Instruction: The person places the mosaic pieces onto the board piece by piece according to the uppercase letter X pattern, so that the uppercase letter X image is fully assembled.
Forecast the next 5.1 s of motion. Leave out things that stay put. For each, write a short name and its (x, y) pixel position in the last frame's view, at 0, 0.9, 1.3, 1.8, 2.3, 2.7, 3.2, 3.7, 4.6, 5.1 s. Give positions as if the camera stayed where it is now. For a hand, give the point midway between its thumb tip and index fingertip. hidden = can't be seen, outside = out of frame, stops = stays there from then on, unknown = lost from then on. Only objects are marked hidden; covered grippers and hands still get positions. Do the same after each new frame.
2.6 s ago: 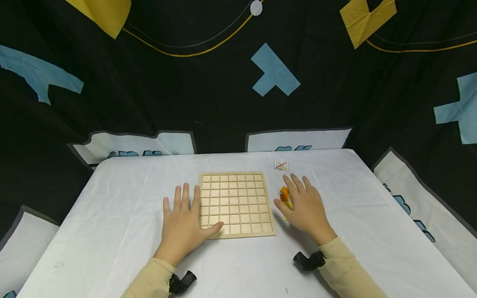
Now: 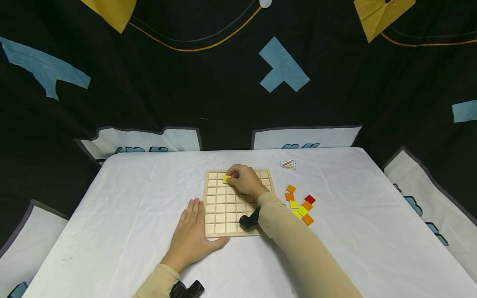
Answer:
yellow square tile: (294, 204) (294, 204) (294, 204) (295, 204) (295, 203) (296, 202) (282, 193) (240, 189) (230, 190) (231, 190)
right hand: (221, 177) (217, 184) (239, 184) (278, 195) (289, 201) (289, 203) (275, 192) (235, 187) (227, 191) (263, 190)

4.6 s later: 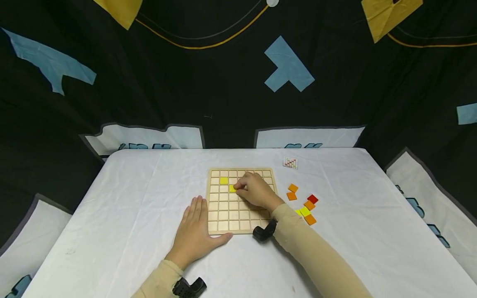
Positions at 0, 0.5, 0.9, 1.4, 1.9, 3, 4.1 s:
red square tile: (313, 199) (313, 199) (312, 199) (308, 195) (267, 191) (242, 197) (243, 196)
right hand: (230, 190) (266, 189) (302, 194) (301, 193) (261, 189) (236, 198) (288, 214)

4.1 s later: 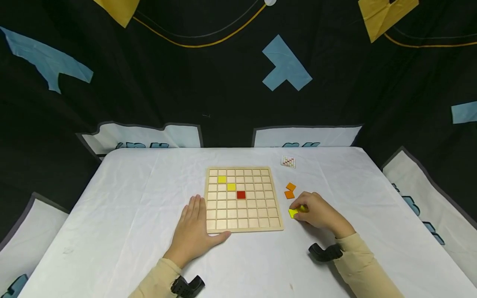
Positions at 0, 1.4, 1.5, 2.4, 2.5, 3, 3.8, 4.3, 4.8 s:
yellow square tile: (294, 213) (251, 203) stops
yellow square tile: (303, 209) (303, 209) (303, 209) (303, 210) (302, 210) (289, 203) (263, 211) stops
right hand: (286, 213) (245, 202) (246, 202) (293, 210) (293, 211) (278, 204) (254, 211) (263, 201) (283, 185)

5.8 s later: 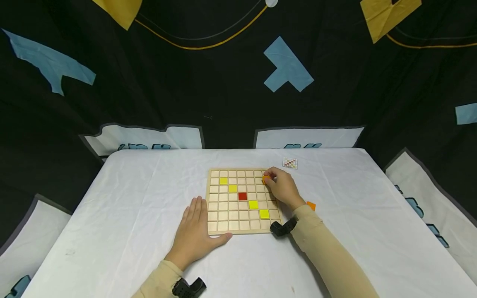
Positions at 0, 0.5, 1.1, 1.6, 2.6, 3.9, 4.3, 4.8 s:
orange square tile: (290, 195) (290, 195) (291, 195) (291, 195) (252, 187) stops
orange square tile: (312, 206) (312, 206) (312, 206) (312, 206) (312, 206) hidden (312, 205) (289, 197)
right hand: (258, 177) (251, 178) (265, 181) (283, 195) (244, 186) (282, 194) (303, 204) (281, 196)

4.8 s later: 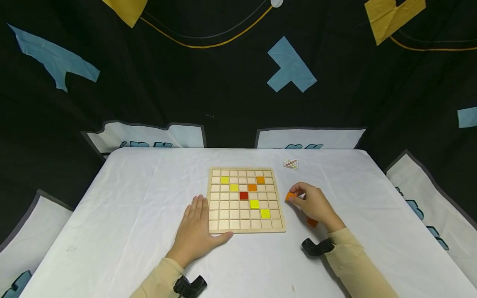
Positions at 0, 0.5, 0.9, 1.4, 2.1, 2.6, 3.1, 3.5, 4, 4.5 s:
orange square tile: (291, 197) (252, 200) (237, 203) (234, 204) (235, 205) (235, 205) (235, 205) (235, 205) (235, 205) hidden
orange square tile: (312, 223) (312, 223) (312, 223) (312, 223) (312, 223) (313, 222) (313, 221) (295, 213) (257, 209) (230, 213)
right hand: (283, 196) (244, 198) (229, 203) (227, 203) (241, 204) (292, 210) (306, 221) (289, 211) (251, 207) (224, 211)

